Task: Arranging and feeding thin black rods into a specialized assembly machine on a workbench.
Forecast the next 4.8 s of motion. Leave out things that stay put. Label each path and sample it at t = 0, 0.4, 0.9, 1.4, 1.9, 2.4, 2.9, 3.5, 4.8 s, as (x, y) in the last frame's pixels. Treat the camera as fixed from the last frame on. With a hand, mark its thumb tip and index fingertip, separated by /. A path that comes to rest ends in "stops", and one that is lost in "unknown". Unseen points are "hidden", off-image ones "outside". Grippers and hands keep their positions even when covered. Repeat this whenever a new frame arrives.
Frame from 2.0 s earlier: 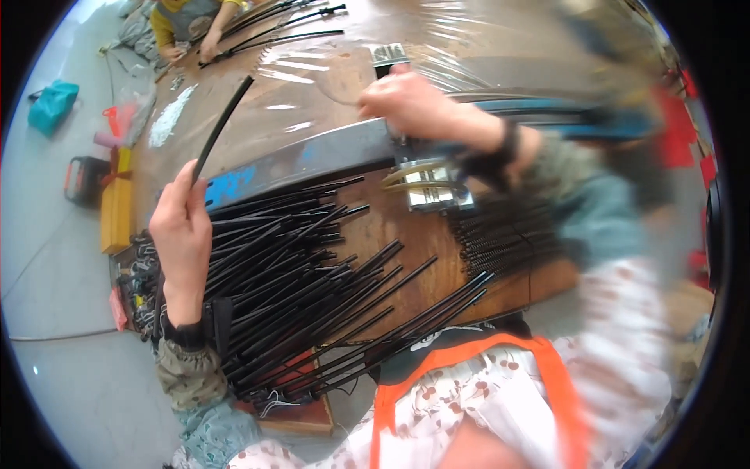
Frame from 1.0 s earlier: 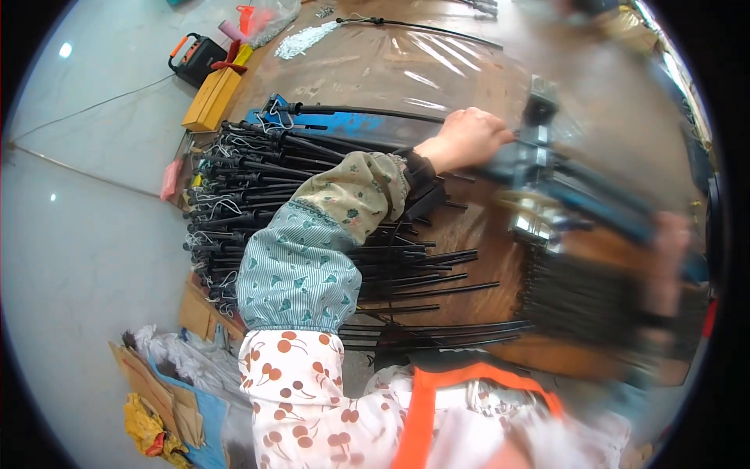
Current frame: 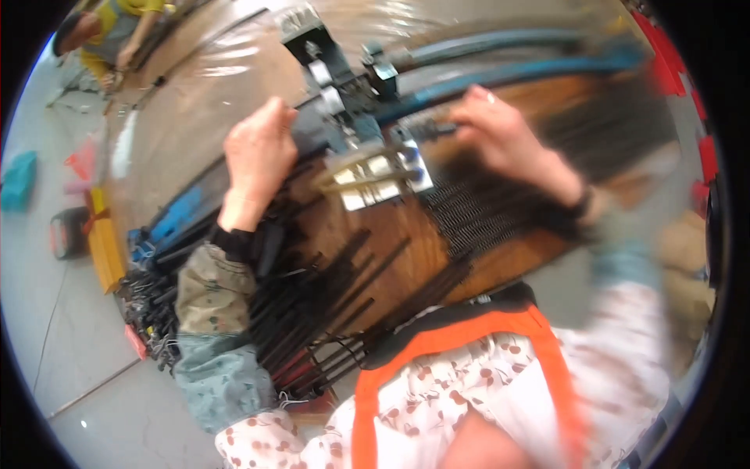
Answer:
thin black rod: (229, 152) (145, 154) hidden hidden hidden hidden hidden hidden hidden
thin black rod: hidden hidden (378, 281) (378, 281) (378, 281) (388, 275) (376, 245) (362, 90) (194, 119)
black valve lever: (437, 130) hidden hidden hidden hidden (460, 81) stops
left hand: (285, 110)/(281, 115) (200, 126)/(197, 117) (408, 298)/(407, 291) (311, 289)/(301, 280) (317, 279)/(316, 269) (321, 287)/(322, 261) (390, 252)/(405, 218) (420, 77)/(440, 57) (216, 113)/(220, 90)
right hand: (459, 124)/(451, 114) (487, 271)/(478, 262) (476, 219)/(464, 216) (465, 184)/(459, 180) (475, 182)/(472, 178) (463, 210)/(460, 203) (471, 207)/(470, 195) (547, 93)/(551, 64) (506, 56)/(505, 39)

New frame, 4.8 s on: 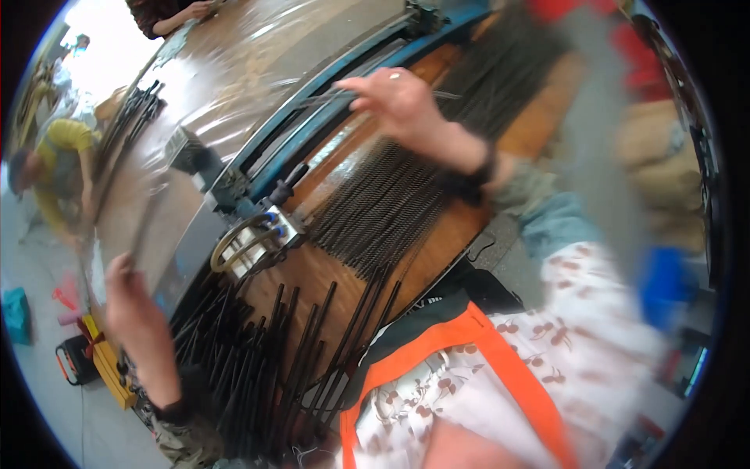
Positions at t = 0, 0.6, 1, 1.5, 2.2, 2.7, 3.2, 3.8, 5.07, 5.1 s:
thin black rod: (127, 276) (134, 351) (136, 340) (154, 296) (175, 254) (176, 260) (149, 247) hidden (126, 164) (126, 164)
thin black rod: hidden hidden hidden hidden hidden hidden hidden (332, 386) (78, 311) (85, 319)
long thin coil spring: (307, 101) (84, 193) (88, 188) hidden hidden hidden hidden hidden hidden hidden
left hand: (130, 282)/(124, 265) (128, 357)/(117, 349) (133, 343)/(123, 335) (161, 282)/(156, 269) (209, 202)/(203, 213) (202, 213)/(198, 223) (179, 203)/(175, 203) (356, 341)/(346, 328) (80, 313)/(71, 302) (86, 324)/(77, 314)
right hand: (352, 107)/(340, 92) (200, 184)/(198, 173) (203, 196)/(206, 187) (378, 28)/(373, 30) (409, 35)/(392, 26) (354, 164)/(339, 146) (351, 192)/(346, 176) (379, 269)/(348, 263) (181, 154)/(183, 152) (178, 158)/(181, 156)

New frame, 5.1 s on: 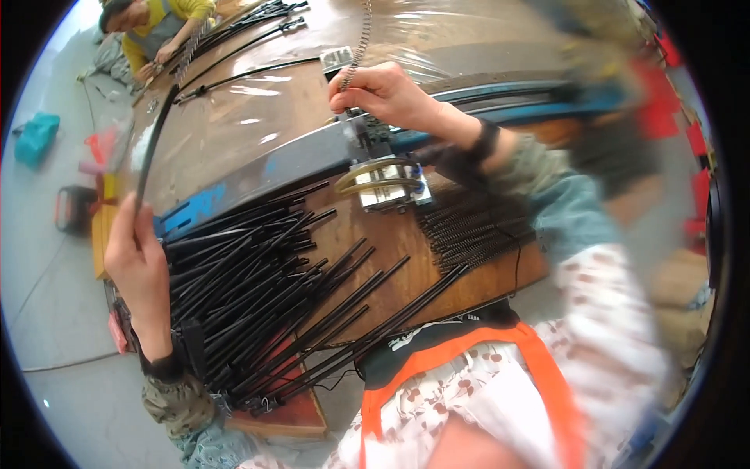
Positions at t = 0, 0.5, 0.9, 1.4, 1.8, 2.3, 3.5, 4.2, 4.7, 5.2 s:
thin black rod: (138, 202) (158, 222) (252, 149) (243, 161) (252, 161) (266, 160) hidden hidden hidden hidden
thin black rod: hidden hidden hidden hidden hidden hidden (360, 158) (166, 74) (142, 184) (182, 154)
long thin coil spring: (367, 18) (256, 76) hidden hidden hidden hidden hidden hidden hidden hidden
long thin coil spring: hidden hidden hidden hidden hidden hidden hidden outside (206, 2) (317, 57)
black valve lever: (445, 164) (445, 164) (445, 164) (445, 164) (445, 164) (438, 149) (427, 103) stops
left hand: (138, 208)/(130, 192) (164, 220)/(158, 203) (317, 129)/(311, 125) (330, 129)/(324, 130) (318, 131)/(312, 135) (315, 125)/(308, 131) (365, 161)/(390, 136) (192, 68)/(193, 54) (135, 181)/(131, 168) (203, 134)/(202, 122)
right hand: (338, 98)/(337, 97) (362, 97)/(363, 93) (547, 80)/(545, 79) (538, 85)/(538, 80) (504, 139)/(496, 123) (459, 156)/(450, 144) (502, 145)/(508, 134) (502, 87)/(499, 76) (316, 78)/(318, 72) (508, 45)/(505, 44)

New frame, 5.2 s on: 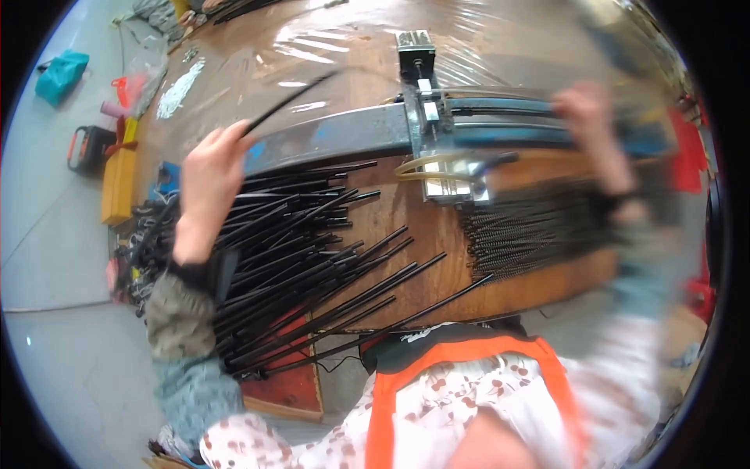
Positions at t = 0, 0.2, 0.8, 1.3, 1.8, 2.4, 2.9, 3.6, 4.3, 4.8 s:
thin black rod: (223, 147) (295, 111) (291, 131) (271, 137) (209, 96) (268, 82) stops
thin black rod: (387, 328) (387, 328) (387, 328) (387, 328) (387, 328) (338, 239) (367, 163) (177, 160) (269, 123) (273, 131)
black valve lever: (502, 159) (502, 159) (502, 159) (492, 160) (480, 152) stops
left hand: (258, 136)/(257, 121) (361, 104)/(352, 101) (367, 115)/(358, 120) (347, 114)/(334, 120) (279, 85)/(275, 78) (377, 238)/(410, 210) (365, 160)/(418, 135) (182, 160)/(180, 136) (339, 110)/(341, 101) (373, 110)/(360, 112)
right hand: (562, 102)/(561, 101) (597, 113)/(596, 110) (575, 139)/(572, 124) (502, 172)/(499, 153) (469, 282)/(465, 264) (518, 194)/(517, 190) (493, 161)/(503, 139) (378, 88)/(377, 82) (585, 108)/(580, 105) (576, 109)/(576, 106)

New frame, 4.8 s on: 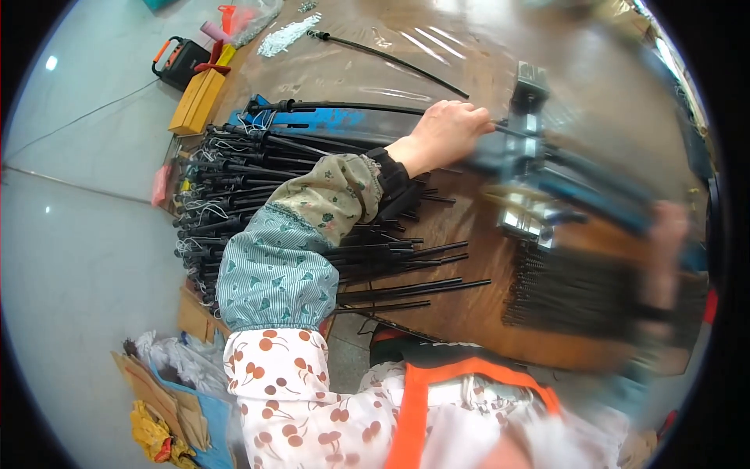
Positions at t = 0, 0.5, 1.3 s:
thin black rod: (387, 108) (412, 109) (384, 65)
left hand: (489, 128)/(476, 126) (466, 120)/(453, 119) (414, 64)/(416, 56)
right hand: (660, 207)/(661, 204) (591, 236)/(598, 222) (520, 321)/(526, 315)

